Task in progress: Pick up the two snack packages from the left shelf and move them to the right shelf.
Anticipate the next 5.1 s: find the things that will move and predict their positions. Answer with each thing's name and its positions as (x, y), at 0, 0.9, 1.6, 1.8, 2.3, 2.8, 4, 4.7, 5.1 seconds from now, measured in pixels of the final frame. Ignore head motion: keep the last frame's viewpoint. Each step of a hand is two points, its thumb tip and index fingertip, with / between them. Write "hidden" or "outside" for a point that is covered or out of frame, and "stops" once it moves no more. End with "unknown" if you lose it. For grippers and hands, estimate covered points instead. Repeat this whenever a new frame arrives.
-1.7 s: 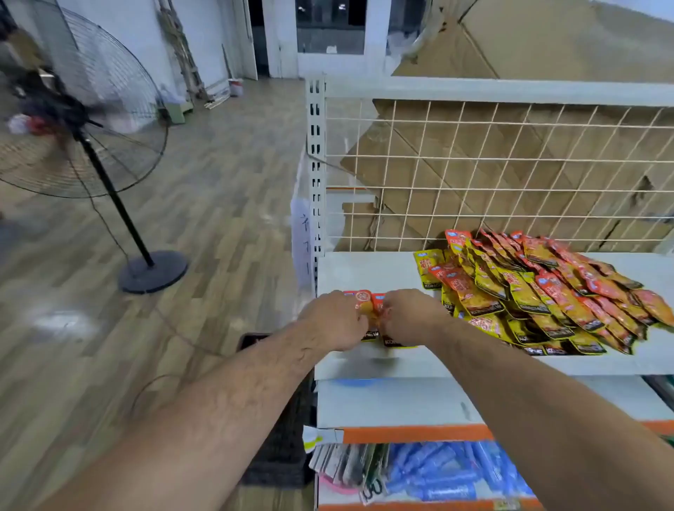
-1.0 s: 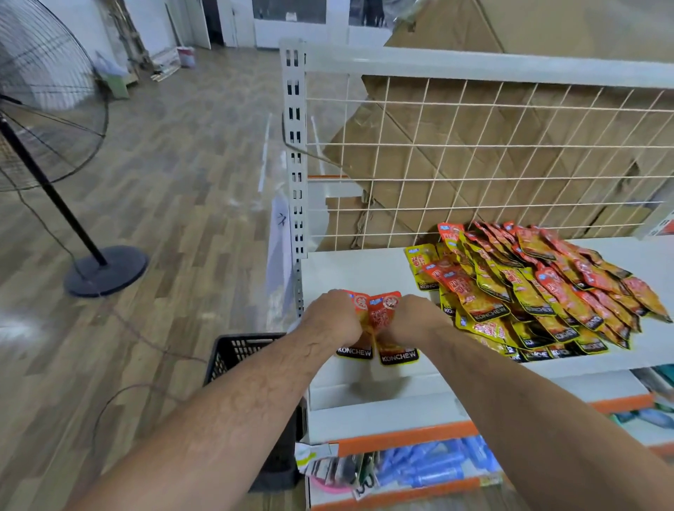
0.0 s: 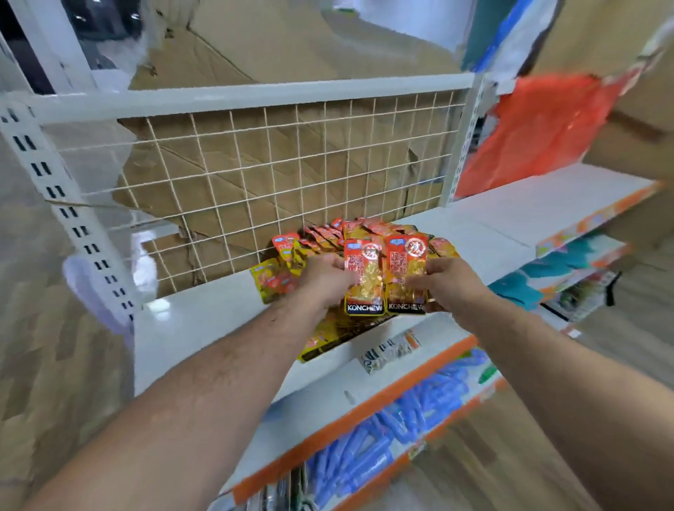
red and yellow snack packet: (363, 277) (596, 236) (655, 202) (667, 192) (651, 178) (615, 160) (542, 185) (509, 197) (505, 197)
red and yellow snack packet: (406, 274) (653, 241) outside outside outside (654, 160) (553, 180) (518, 194) (509, 197)
left hand: (358, 277)/(349, 275) (597, 231)/(597, 228) (656, 195)/(656, 194) (672, 185)/(668, 184) (654, 172)/(652, 170) (614, 158)/(617, 153) (546, 183)/(550, 181) (511, 191)/(510, 192) (507, 191)/(507, 191)
right hand: (403, 284)/(412, 284) (655, 242)/(667, 241) outside outside outside (661, 159)/(667, 156) (569, 174)/(573, 171) (532, 187)/(536, 186) (520, 187)/(524, 187)

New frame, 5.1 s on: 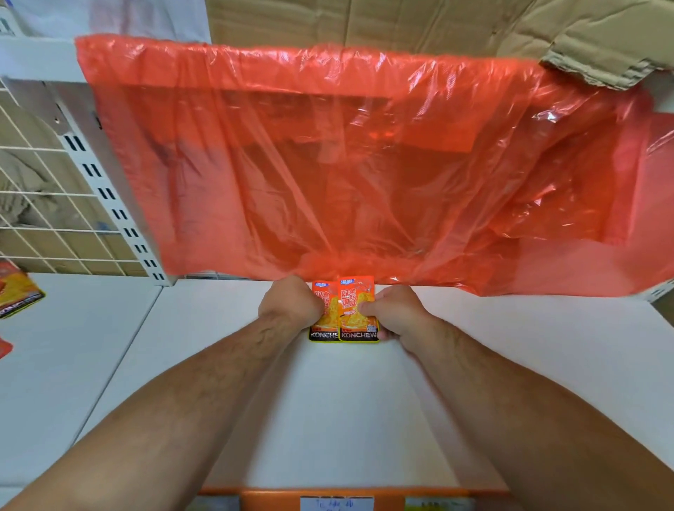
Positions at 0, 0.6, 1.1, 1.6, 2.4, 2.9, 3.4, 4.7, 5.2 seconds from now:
red and yellow snack packet: hidden hidden hidden outside outside outside outside outside (156, 384)
red and yellow snack packet: hidden hidden hidden hidden hidden hidden outside (5, 383) (208, 354)
left hand: (313, 302)/(309, 305) (304, 278)/(297, 275) (309, 297)/(303, 292) (307, 342)/(287, 318) (11, 488)/outside outside outside outside (143, 387)/(122, 388)
right hand: (357, 306)/(367, 310) (356, 309)/(366, 309) (361, 306)/(369, 301) (329, 368)/(334, 320) (55, 492)/(82, 405) outside outside (23, 391)/(15, 404) (217, 360)/(224, 375)

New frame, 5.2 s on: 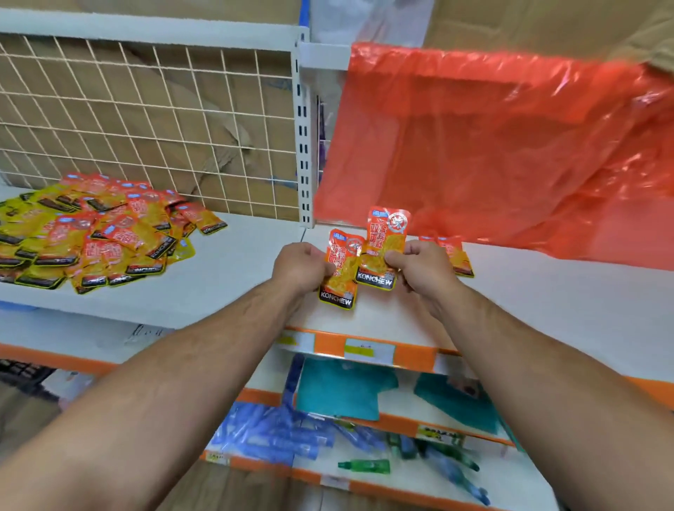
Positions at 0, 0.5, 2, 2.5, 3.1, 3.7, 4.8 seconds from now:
red and yellow snack packet: (341, 269) (449, 258) (467, 258) (462, 259) (465, 257) (455, 251) hidden
red and yellow snack packet: (382, 249) (483, 251) (490, 260) (481, 263) (485, 261) (473, 255) hidden
left hand: (333, 269)/(326, 265) (445, 257)/(441, 254) (467, 248)/(462, 242) (462, 251)/(461, 249) (472, 254)/(461, 245) (466, 251)/(448, 240) (120, 318)/(108, 293)
right hand: (385, 255)/(394, 262) (490, 255)/(494, 260) (498, 257)/(506, 257) (491, 260)/(498, 259) (496, 263)/(507, 265) (485, 249)/(488, 243) (153, 322)/(167, 278)

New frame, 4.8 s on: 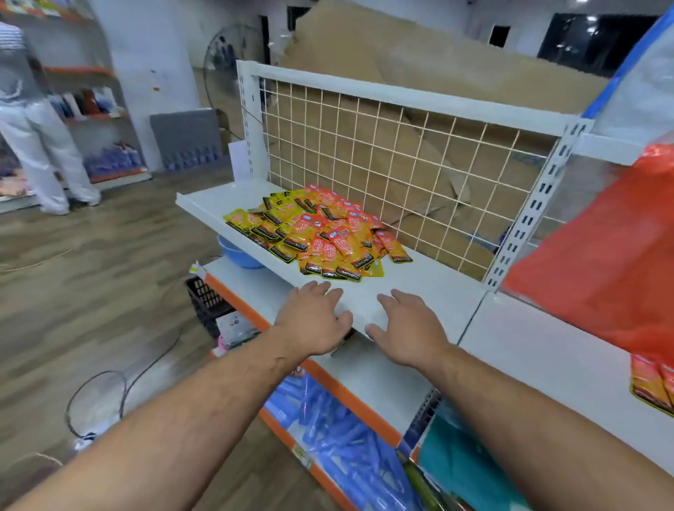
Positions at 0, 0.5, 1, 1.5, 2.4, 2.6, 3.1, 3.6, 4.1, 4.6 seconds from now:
red and yellow snack packet: hidden (342, 238) (353, 244) (343, 237) (361, 261) (384, 269) (514, 367) outside outside outside
red and yellow snack packet: hidden (358, 220) (359, 218) (363, 220) (385, 259) (403, 271) (564, 389) outside outside outside
left hand: (347, 309)/(338, 285) (323, 253)/(313, 250) (357, 238)/(331, 230) (346, 229)/(324, 214) (362, 258)/(365, 250) (384, 265)/(384, 255) (498, 362)/(509, 349) (657, 439)/(671, 427) outside outside
right hand: (366, 322)/(380, 291) (343, 254)/(355, 252) (359, 229)/(370, 231) (357, 230)/(369, 228) (393, 271)/(399, 274) (414, 285)/(422, 287) (559, 391)/(585, 412) outside outside outside

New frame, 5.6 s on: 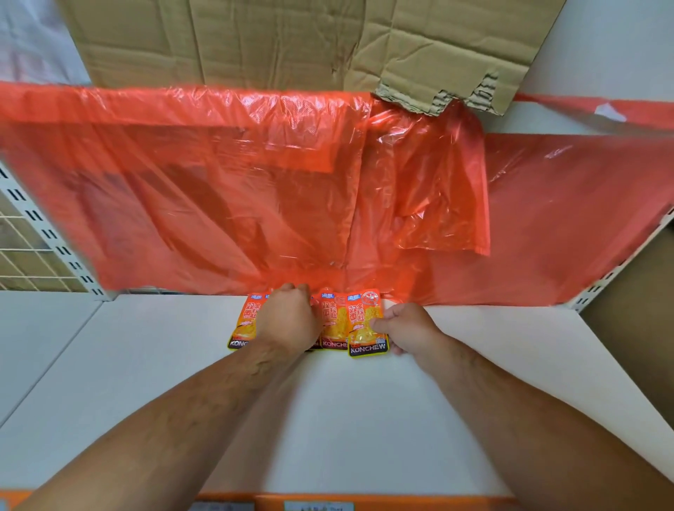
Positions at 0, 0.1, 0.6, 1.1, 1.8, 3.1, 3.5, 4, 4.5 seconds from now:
left hand: (311, 302)/(305, 300) (304, 305)/(295, 299) (289, 310)/(279, 297) (292, 319)/(283, 307) (170, 394)/(149, 362) outside outside outside outside
right hand: (370, 323)/(381, 326) (361, 321)/(370, 321) (363, 325)/(371, 326) (360, 315)/(373, 321) (192, 409)/(200, 350) outside outside outside outside

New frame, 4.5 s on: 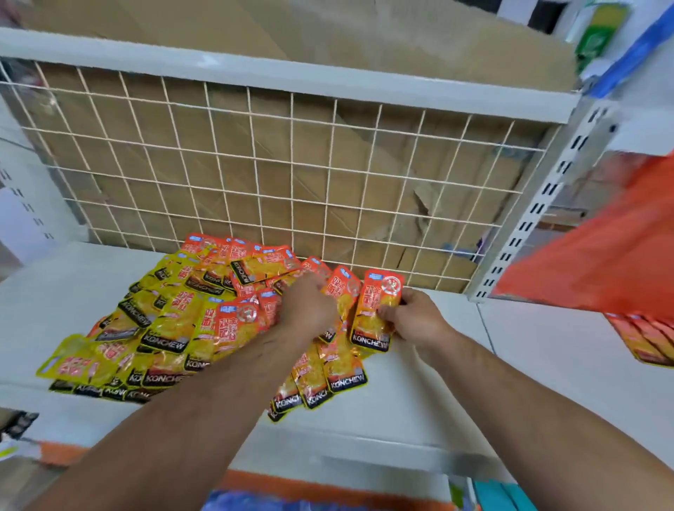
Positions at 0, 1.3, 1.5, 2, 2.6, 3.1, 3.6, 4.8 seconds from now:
red and yellow snack packet: (339, 300) outside outside outside outside outside outside outside
red and yellow snack packet: (376, 310) outside outside outside outside outside outside outside
left hand: (326, 299)/(324, 285) outside outside outside outside outside outside outside
right hand: (378, 313)/(375, 308) outside outside outside outside outside outside outside

